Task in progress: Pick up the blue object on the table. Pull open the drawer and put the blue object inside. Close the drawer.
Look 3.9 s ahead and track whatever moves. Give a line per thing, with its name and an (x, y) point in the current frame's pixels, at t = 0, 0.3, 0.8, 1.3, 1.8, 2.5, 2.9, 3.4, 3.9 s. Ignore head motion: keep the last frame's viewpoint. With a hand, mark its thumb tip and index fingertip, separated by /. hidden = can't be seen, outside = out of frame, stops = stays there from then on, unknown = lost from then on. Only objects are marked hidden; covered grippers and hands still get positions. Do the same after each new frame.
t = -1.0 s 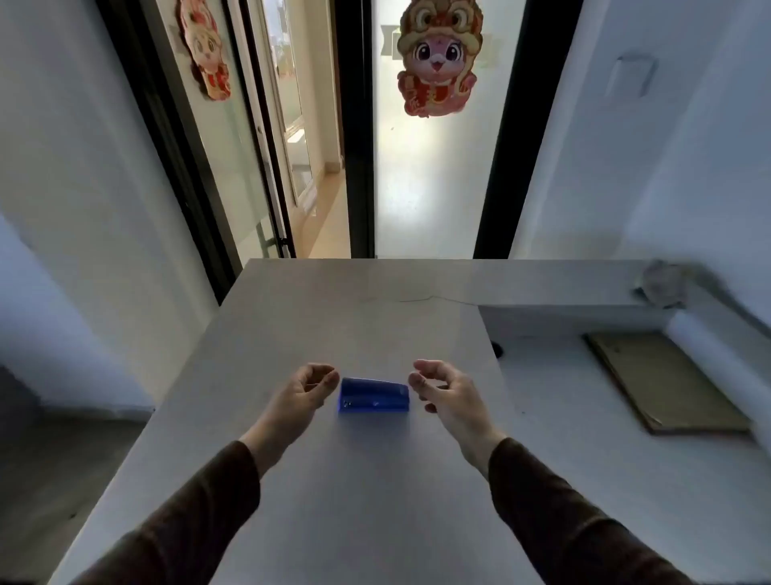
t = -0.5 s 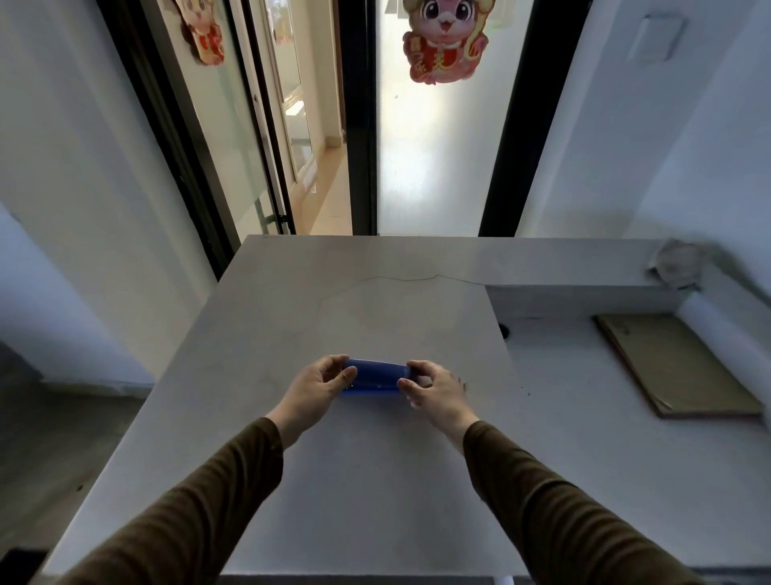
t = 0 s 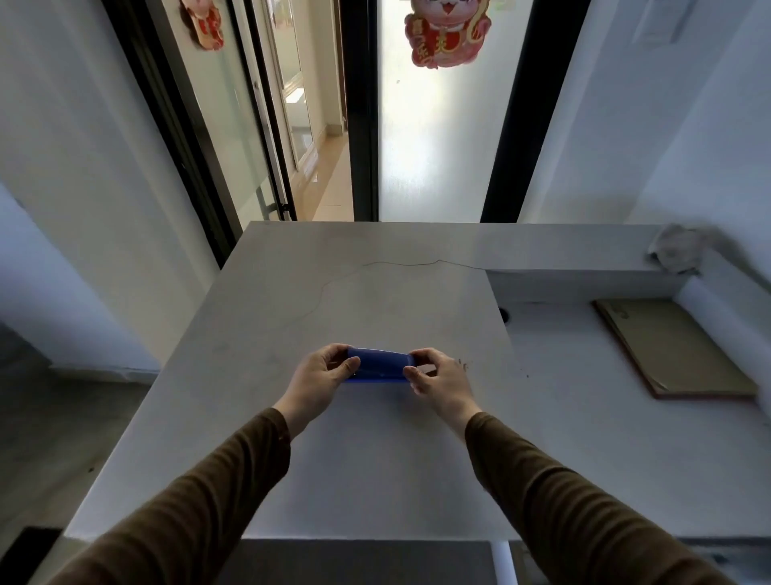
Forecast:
blue plastic cup: (378, 364) (380, 395) (369, 568) outside outside outside outside outside hidden
white wooden drawer: (367, 564) (367, 564) (367, 564) (367, 564) (367, 564) (367, 564) outside outside (337, 567)
left hand: (356, 361)/(358, 356) (351, 391)/(356, 382) (329, 574)/(340, 542) outside outside outside outside outside/(342, 547) (335, 560)/(344, 463)
right hand: (405, 367)/(409, 357) (411, 397)/(417, 382) (412, 569)/(414, 537) outside outside outside outside outside/(429, 559) (436, 566)/(431, 467)

